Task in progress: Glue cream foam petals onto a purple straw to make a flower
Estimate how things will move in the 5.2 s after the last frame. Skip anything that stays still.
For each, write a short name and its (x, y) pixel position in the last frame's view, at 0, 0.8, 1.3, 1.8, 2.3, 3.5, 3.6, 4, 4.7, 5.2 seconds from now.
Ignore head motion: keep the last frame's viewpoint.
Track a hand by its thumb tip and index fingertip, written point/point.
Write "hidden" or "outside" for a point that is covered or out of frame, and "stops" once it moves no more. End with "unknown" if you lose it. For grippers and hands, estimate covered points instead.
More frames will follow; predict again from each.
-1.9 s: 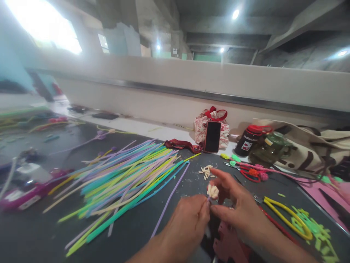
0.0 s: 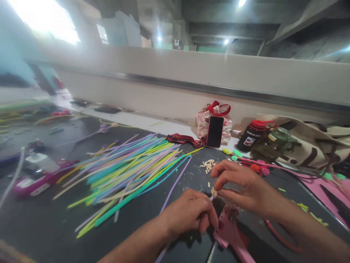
left hand: (211, 208)/(220, 232) (208, 208)/(218, 228) (206, 207)/(214, 226) (205, 210)/(212, 228) (206, 210)/(213, 228) (206, 206)/(206, 223) (207, 205)/(206, 222) (207, 206)/(204, 221) (206, 205)/(205, 221) (207, 200)/(207, 218)
right hand: (222, 191)/(219, 196) (224, 190)/(220, 196) (224, 195)/(223, 203) (223, 193)/(223, 200) (223, 200)/(222, 206) (227, 196)/(223, 202) (227, 195)/(222, 201) (228, 197)/(221, 202) (224, 196)/(219, 201) (236, 189)/(229, 187)

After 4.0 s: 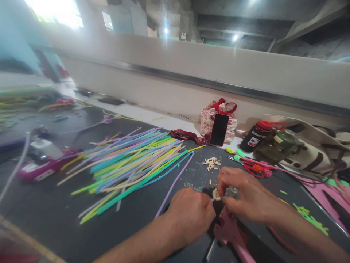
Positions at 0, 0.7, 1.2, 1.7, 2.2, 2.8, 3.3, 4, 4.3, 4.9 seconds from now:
purple stem with cream flower head: (213, 199) (212, 199) (212, 193) (221, 210) (221, 212) (221, 214) (201, 191) (212, 185) (210, 192) (208, 194)
left hand: (209, 203)/(205, 217) (208, 202)/(205, 217) (210, 197)/(208, 214) (219, 220)/(227, 250) (219, 220)/(226, 254) (218, 221)/(224, 255) (206, 175)/(215, 175) (201, 177)/(204, 163) (205, 180)/(206, 170) (207, 182)/(204, 175)
right hand: (231, 196)/(224, 200) (226, 195)/(222, 198) (240, 188)/(233, 186) (239, 224)/(217, 191) (235, 217)/(223, 205) (236, 219)/(222, 213) (216, 190)/(215, 197) (212, 190)/(217, 203) (209, 197)/(215, 209) (208, 199)/(212, 212)

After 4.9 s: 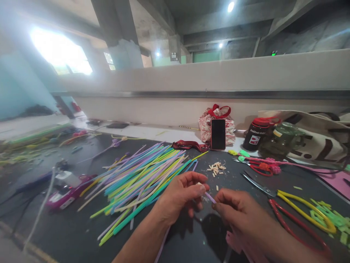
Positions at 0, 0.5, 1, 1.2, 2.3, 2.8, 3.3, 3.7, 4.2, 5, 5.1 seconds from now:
purple stem with cream flower head: (212, 199) (209, 186) (210, 191) (212, 191) (215, 197) (215, 198) (214, 198) (215, 198) (216, 198) (212, 194) (213, 194)
left hand: (207, 187)/(206, 181) (211, 186)/(209, 188) (211, 194)/(210, 193) (212, 195)/(212, 198) (215, 196)/(214, 203) (215, 198)/(215, 205) (215, 200)/(215, 207) (215, 201)/(216, 207) (214, 202)/(217, 207) (213, 198)/(214, 204) (213, 197)/(214, 203)
right hand: (213, 204)/(219, 218) (206, 192)/(210, 204) (224, 201)/(214, 179) (225, 202)/(214, 178) (227, 205)/(212, 188) (229, 201)/(221, 193) (226, 197)/(221, 201) (226, 198)/(224, 202) (225, 197)/(224, 202) (228, 199)/(222, 195) (236, 199)/(230, 192)

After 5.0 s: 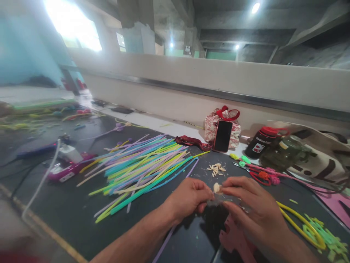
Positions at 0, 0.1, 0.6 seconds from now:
purple stem with cream flower head: (214, 193) (214, 193) (204, 199)
right hand: (229, 201)/(225, 196) (238, 202)/(233, 194) (231, 196)/(230, 187)

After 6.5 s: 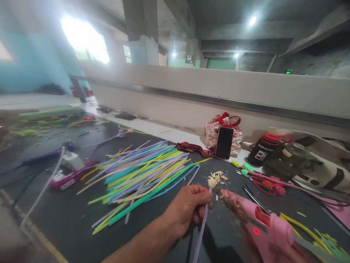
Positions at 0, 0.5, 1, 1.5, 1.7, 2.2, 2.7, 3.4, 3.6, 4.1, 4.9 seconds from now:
left hand: (215, 194)/(210, 202) (209, 188)/(205, 194) (210, 188)/(206, 196) (209, 187)/(207, 198) (210, 188)/(207, 198) (210, 189)/(208, 198) (215, 194)/(211, 199) (215, 193)/(214, 204) (214, 191)/(213, 203) (214, 193)/(212, 202) (218, 200)/(213, 209)

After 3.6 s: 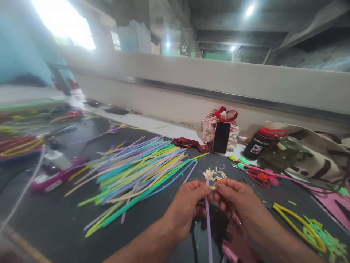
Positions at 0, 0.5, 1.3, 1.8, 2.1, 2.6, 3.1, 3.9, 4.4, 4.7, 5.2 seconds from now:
purple stem with cream flower head: (207, 202) (208, 201) (208, 207) (208, 208) (207, 208) (206, 209) (206, 207) (216, 192) stops
small cream petal piece: (213, 188) (214, 190) (220, 193) (220, 191) (219, 190) hidden hidden hidden hidden hidden hidden
left hand: (213, 186)/(212, 199) (214, 189)/(211, 198) (217, 196)/(212, 204) (218, 196)/(213, 203) (219, 197)/(212, 204) (219, 198)/(212, 202) (218, 196)/(211, 202) (221, 196)/(213, 199) (214, 194)/(213, 198) stops
right hand: (215, 186)/(216, 196) (215, 190)/(219, 200) (227, 191)/(227, 199) (227, 189)/(226, 195) (227, 188)/(226, 193) (227, 187)/(224, 192) (225, 186)/(221, 188) (223, 201)/(220, 183) (231, 199)/(233, 185) (231, 198)/(228, 197) (231, 191)/(230, 195)

